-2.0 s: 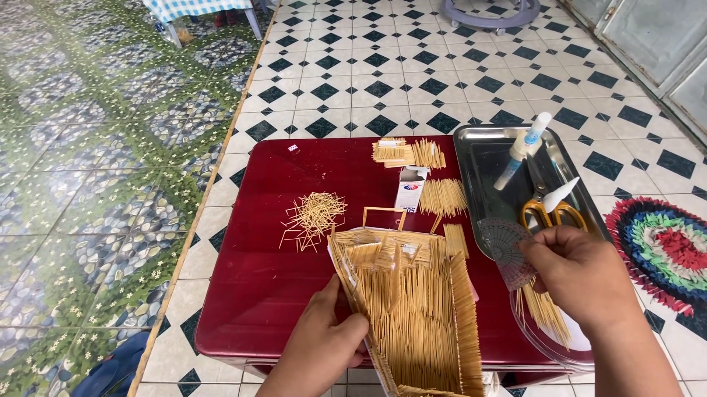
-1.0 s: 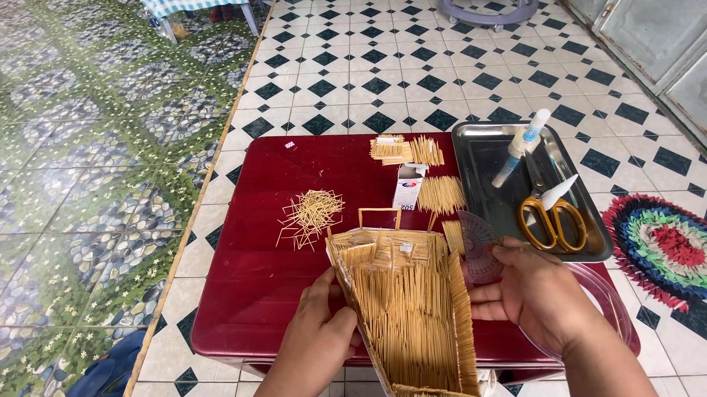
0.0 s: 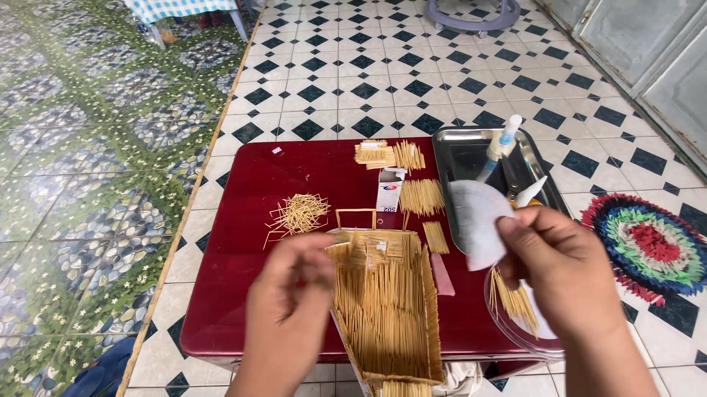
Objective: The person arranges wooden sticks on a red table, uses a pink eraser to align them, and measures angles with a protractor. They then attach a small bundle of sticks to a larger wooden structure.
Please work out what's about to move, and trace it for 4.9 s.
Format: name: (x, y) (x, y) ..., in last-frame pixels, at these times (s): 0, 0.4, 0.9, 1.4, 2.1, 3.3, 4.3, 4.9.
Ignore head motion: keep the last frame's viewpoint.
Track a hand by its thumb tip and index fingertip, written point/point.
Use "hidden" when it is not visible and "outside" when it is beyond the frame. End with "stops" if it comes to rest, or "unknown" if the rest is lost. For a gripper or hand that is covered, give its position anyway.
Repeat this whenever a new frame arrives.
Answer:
clear plastic protractor: (478, 221) (335, 232) (241, 267) hidden hidden (248, 276) stops
small flat toothpick panel: (435, 237) (435, 237) (435, 237) (429, 227) (436, 219) (389, 223) (386, 239) (392, 234)
left hand: (335, 276)/(344, 249) (342, 256)/(350, 243) (241, 277)/(220, 269) (266, 245)/(258, 236) (272, 240)/(273, 229) (380, 235)/(382, 222) (378, 247)/(379, 240) (384, 241)/(384, 234)
right hand: (504, 229)/(500, 239) (460, 253)/(449, 247) (468, 232)/(463, 219) (425, 243)/(449, 230) (440, 215)/(447, 226) (401, 231)/(396, 229) (397, 254)/(396, 244) (418, 241)/(408, 229)

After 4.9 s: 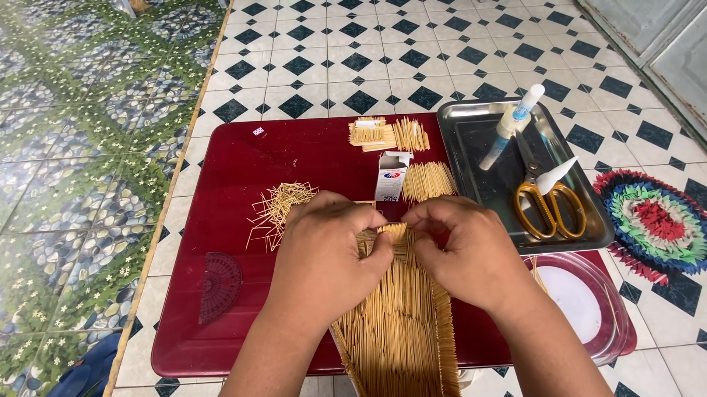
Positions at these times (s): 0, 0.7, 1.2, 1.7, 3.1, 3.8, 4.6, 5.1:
small flat toothpick panel: (391, 232) (389, 242) (380, 216) (387, 225) (383, 234) (388, 241) (392, 241) (388, 236)
left hand: (383, 242)/(382, 233) (377, 251)/(380, 246) (368, 223)/(371, 217) (371, 232)/(378, 230) (378, 234)/(382, 232) (381, 239)/(384, 239) (393, 238)/(389, 237) (382, 230)/(382, 229)
right hand: (422, 238)/(410, 225) (400, 253)/(393, 235) (406, 231)/(401, 219) (398, 231)/(393, 224) (427, 221)/(409, 214) (438, 218)/(418, 210) (446, 218)/(424, 208) (447, 212)/(420, 233)

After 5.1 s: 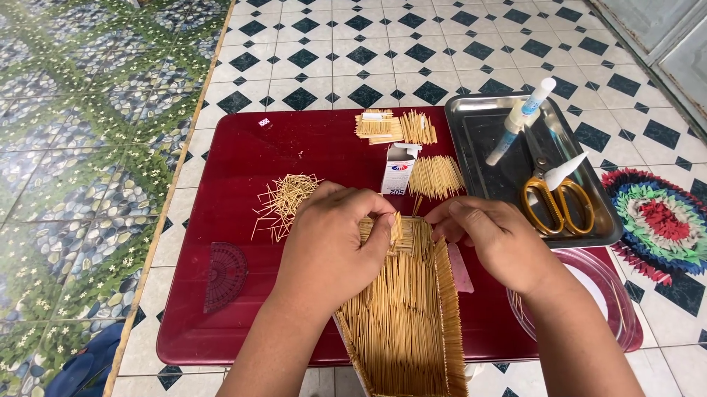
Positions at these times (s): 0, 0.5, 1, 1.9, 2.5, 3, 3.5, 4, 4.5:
small flat toothpick panel: (395, 228) (395, 228) (400, 233) (398, 232) (396, 235) (396, 238) (393, 237) (391, 237) (383, 237)
left hand: (390, 222)/(389, 221) (390, 221)/(390, 222) (398, 234)/(395, 231) (387, 240)/(391, 241) (386, 239)/(385, 239) (381, 234)/(383, 236) (377, 233)/(379, 236) (380, 225)/(380, 229) (349, 221)/(364, 213)
right hand: (455, 205)/(427, 226) (427, 212)/(402, 241) (417, 238)/(406, 222) (402, 242)/(401, 234) (402, 239)/(399, 236) (405, 242)/(400, 231) (404, 243)/(399, 233) (400, 240)/(398, 237) (398, 240)/(400, 239)

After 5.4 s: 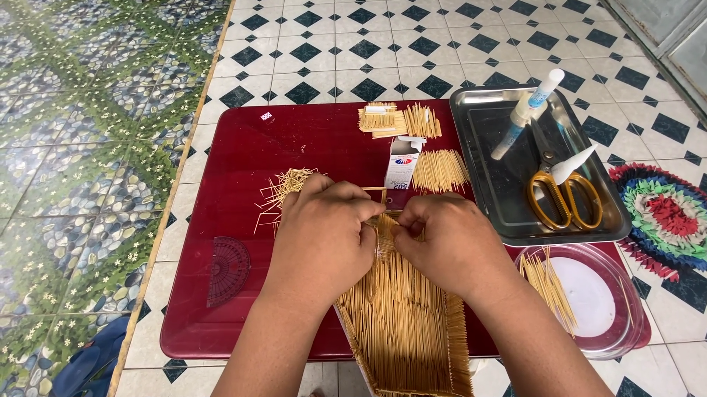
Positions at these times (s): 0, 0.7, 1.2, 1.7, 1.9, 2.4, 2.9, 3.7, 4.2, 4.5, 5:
left hand: (363, 232)/(376, 220) (366, 235)/(381, 217) (366, 236)/(381, 216) (370, 235)/(386, 210) (360, 220)/(382, 202) (354, 214)/(374, 202) (353, 215)/(372, 203) (364, 240)/(373, 219) (372, 250)/(382, 219) (375, 249)/(393, 209) (365, 239)/(388, 211)

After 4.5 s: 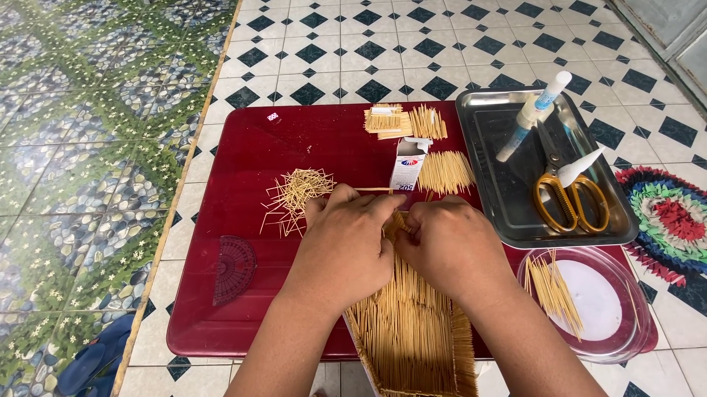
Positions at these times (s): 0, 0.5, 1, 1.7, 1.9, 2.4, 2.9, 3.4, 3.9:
small flat toothpick panel: (393, 225) (393, 226) (392, 226) (393, 225) (397, 223) (398, 223) (399, 225) (353, 191) (277, 245)
left hand: (381, 249)/(399, 209) (371, 239)/(393, 210) (371, 234)/(392, 210) (375, 234)/(392, 208) (385, 228)/(396, 209) (395, 234)/(399, 217) (395, 228)/(394, 223) (334, 182)/(349, 173) (243, 231)/(253, 214)
right hand: (411, 240)/(415, 236) (406, 238)/(414, 233) (405, 237)/(411, 231) (409, 240)/(413, 234) (405, 239)/(412, 233) (412, 244)/(412, 234) (428, 233)/(420, 203) (524, 190)/(505, 183) (538, 337)/(520, 346)

